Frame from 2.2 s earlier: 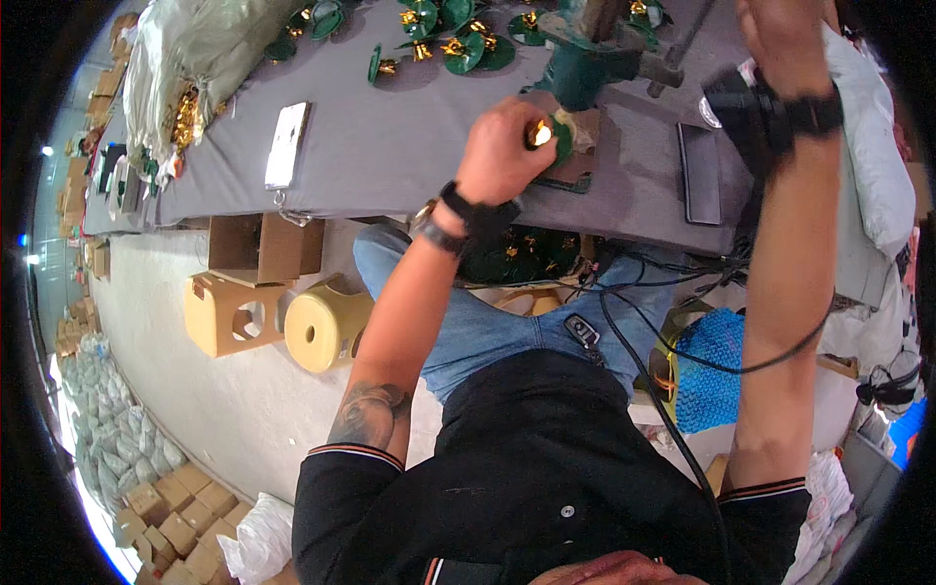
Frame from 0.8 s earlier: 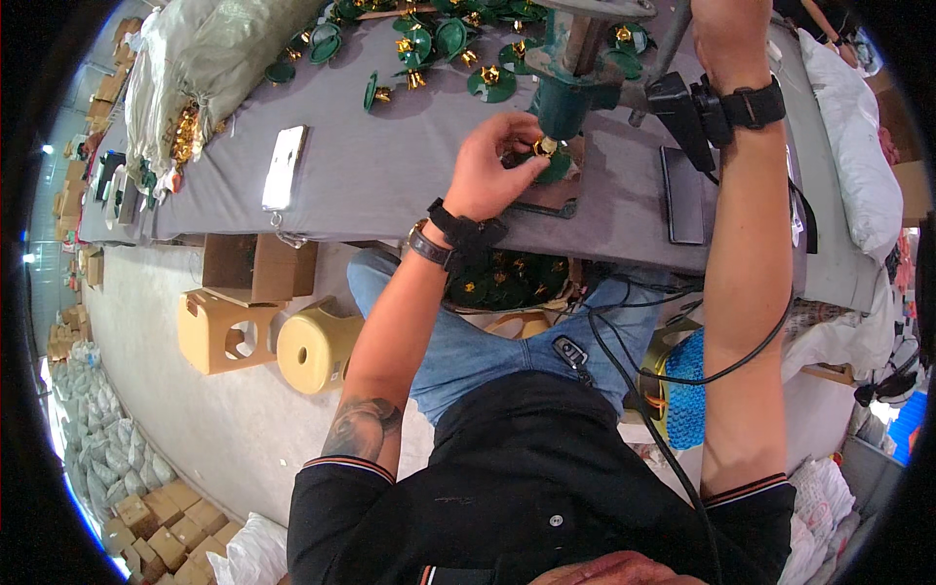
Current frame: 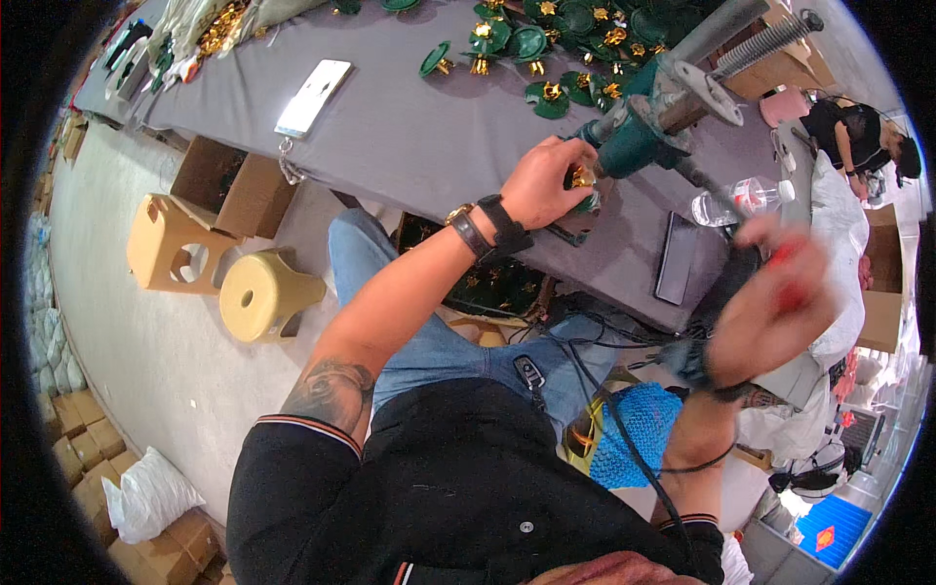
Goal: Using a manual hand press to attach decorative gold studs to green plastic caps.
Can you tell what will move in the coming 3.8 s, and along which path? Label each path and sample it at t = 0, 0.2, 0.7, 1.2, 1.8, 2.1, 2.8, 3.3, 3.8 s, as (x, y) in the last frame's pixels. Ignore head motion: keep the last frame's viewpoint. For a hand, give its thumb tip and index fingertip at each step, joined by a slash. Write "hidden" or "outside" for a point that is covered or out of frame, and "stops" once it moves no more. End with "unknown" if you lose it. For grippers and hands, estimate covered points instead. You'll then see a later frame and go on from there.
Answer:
metal press lever with red grip: (727, 202) (737, 131) (740, 135) (736, 132) (732, 138) (671, 262) (733, 138) (736, 136) (741, 133)
green cap with gold stud: (582, 183) (559, 185) hidden hidden hidden hidden hidden hidden hidden
green cap with gold stud: (436, 60) (436, 60) (436, 60) (435, 94) (573, 180) (591, 189) (500, 294) hidden hidden
green cap with gold stud: (547, 98) (547, 98) (547, 98) (547, 98) (547, 98) (547, 98) (547, 98) (548, 95) (583, 184)
left hand: (583, 187)/(586, 154) (565, 189)/(561, 166) (485, 177)/(503, 156) (447, 102)/(440, 83) (578, 189)/(578, 166) (595, 204)/(599, 174) (505, 298)/(518, 276) (556, 104)/(543, 85) (582, 182)/(581, 164)
right hand: (762, 238)/(764, 242) (811, 54)/(798, 42) (812, 57)/(804, 45) (805, 49)/(798, 38) (806, 95)/(801, 82) (620, 321)/(627, 324) (805, 53)/(788, 40) (812, 53)/(795, 44) (812, 50)/(800, 43)

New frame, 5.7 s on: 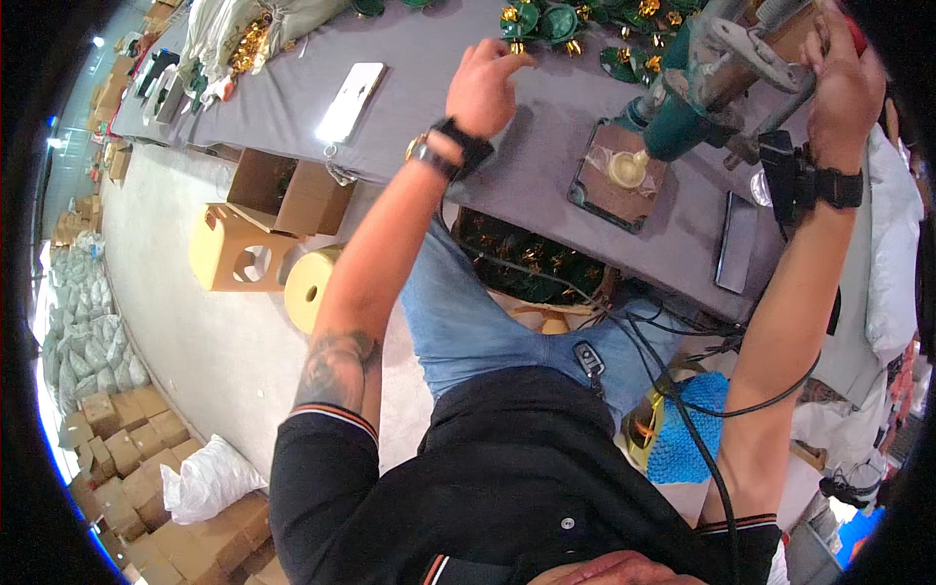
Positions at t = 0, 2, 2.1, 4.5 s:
metal press lever with red grip: (790, 107) (756, 225) (756, 225) (817, 142)
green cap with gold stud: (516, 45) (629, 173) (630, 174) hidden
left hand: (517, 78)/(533, 66) (651, 195)/(651, 168) (653, 196)/(652, 170) (622, 126)/(613, 103)

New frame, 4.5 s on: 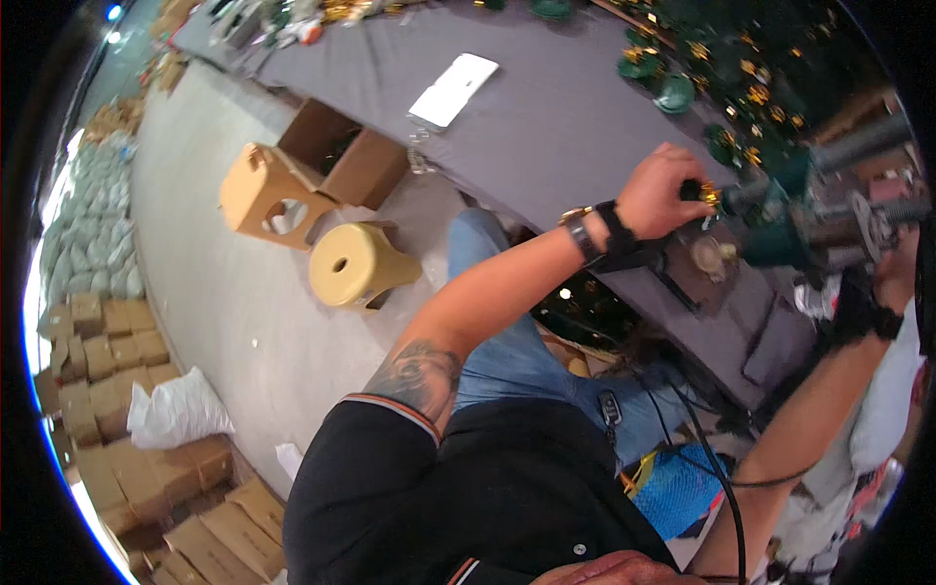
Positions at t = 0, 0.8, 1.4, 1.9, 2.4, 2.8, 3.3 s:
metal press lever with red grip: (863, 266) (785, 338) (828, 290) (855, 252) (856, 252) (847, 250) (850, 242)
green cap with gold stud: (703, 195) (712, 255) (640, 314) hidden hidden hidden hidden
green cap with gold stud: (674, 95) (674, 95) (685, 105) (695, 115) (689, 123) (662, 172) (690, 202)
left hand: (714, 209)/(713, 185) (712, 270)/(725, 244) (632, 312)/(649, 297) (701, 139)/(709, 107) (674, 133)/(687, 106) (656, 174)/(663, 167) (696, 216)/(698, 191)
right hand: (911, 225)/(913, 217) (719, 404)/(723, 408) unknown

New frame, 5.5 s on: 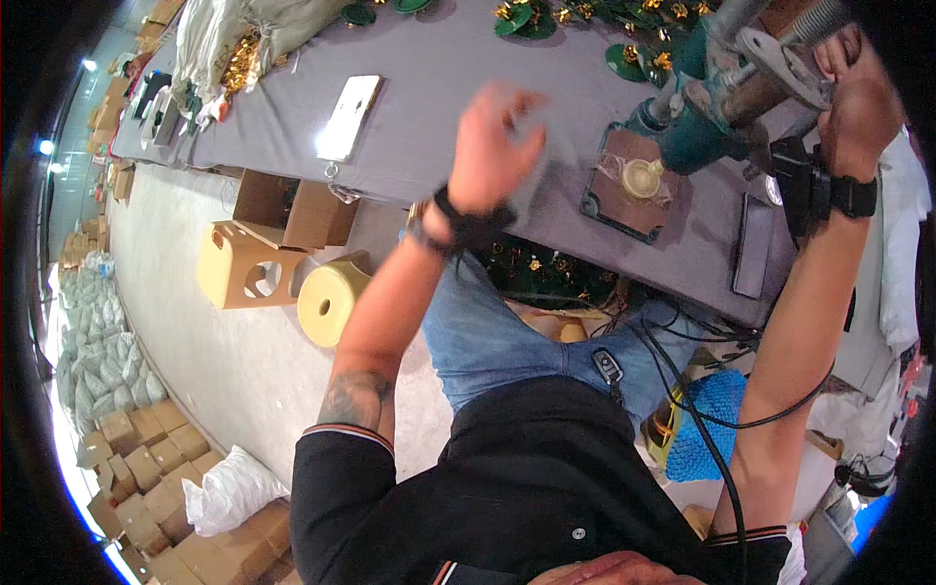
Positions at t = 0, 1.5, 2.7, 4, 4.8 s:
metal press lever with red grip: hidden (739, 241) (798, 117) (782, 113) (779, 201)
green cap with gold stud: (537, 25) (635, 177) hidden hidden hidden
left hand: (542, 136)/(543, 109) (641, 191)/(647, 162) (576, 189)/(596, 177) (629, 181)/(625, 160) (643, 187)/(651, 161)

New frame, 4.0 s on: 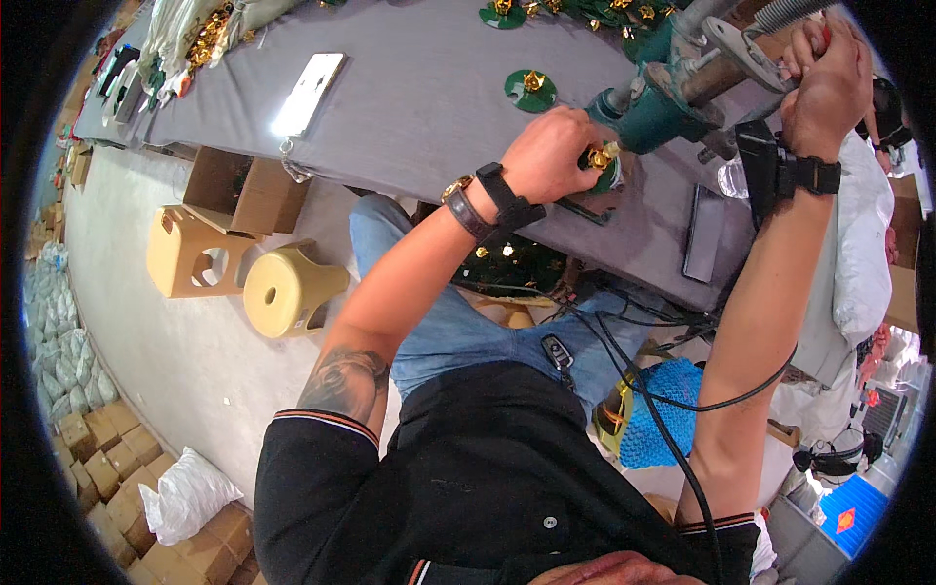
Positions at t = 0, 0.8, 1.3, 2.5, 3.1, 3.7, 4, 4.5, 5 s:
metal press lever with red grip: (758, 114) (751, 187) hidden (741, 220) (767, 107) (785, 113) (783, 118) (788, 132) (728, 216)
green cap with gold stud: (600, 162) (618, 165) (552, 169) hidden hidden (507, 182) stops
green cap with gold stud: (531, 89) (531, 89) (531, 89) (611, 164) (599, 151) (510, 139) stops
green cap with gold stud: (503, 13) (503, 13) (503, 13) (503, 13) (503, 13) (512, 2) (577, 55) (615, 164) (609, 162)
left hand: (599, 168)/(597, 147) (612, 176)/(622, 151) (544, 169)/(559, 150) (611, 170)/(612, 146) (617, 161)/(609, 140) (524, 11)/outside (574, 64)/(566, 48) (615, 169)/(612, 142) (618, 170)/(612, 141)

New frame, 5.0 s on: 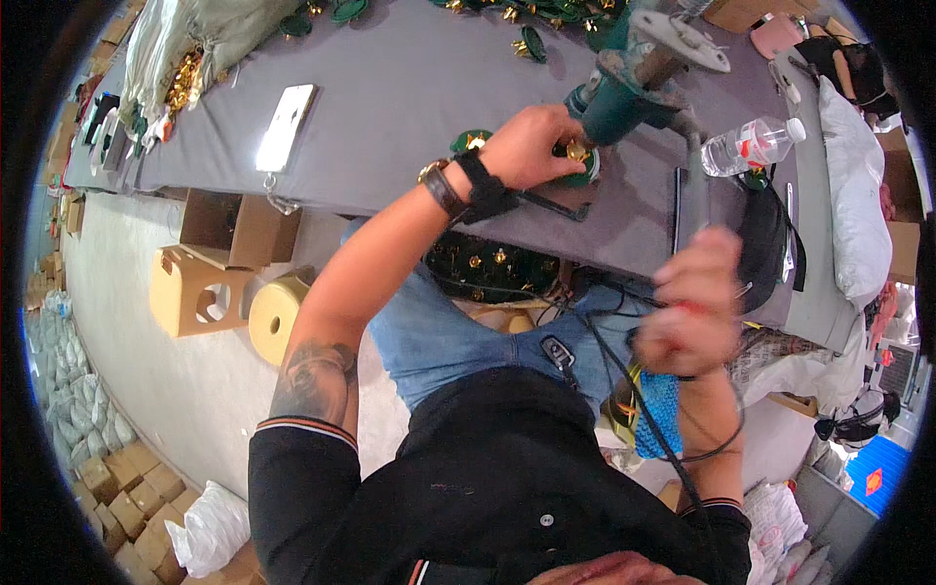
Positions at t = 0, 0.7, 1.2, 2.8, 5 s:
metal press lever with red grip: (696, 197) (736, 83) (747, 85) (749, 90) (752, 101)
green cap with gold stud: (579, 158) (477, 123) (477, 123) hidden hidden
green cap with gold stud: (529, 45) (529, 45) (543, 85) (529, 133) hidden
left hand: (588, 165)/(579, 137) (516, 54)/(499, 36) (545, 89)/(539, 73) (516, 140)/(529, 119) (473, 229)/(490, 216)

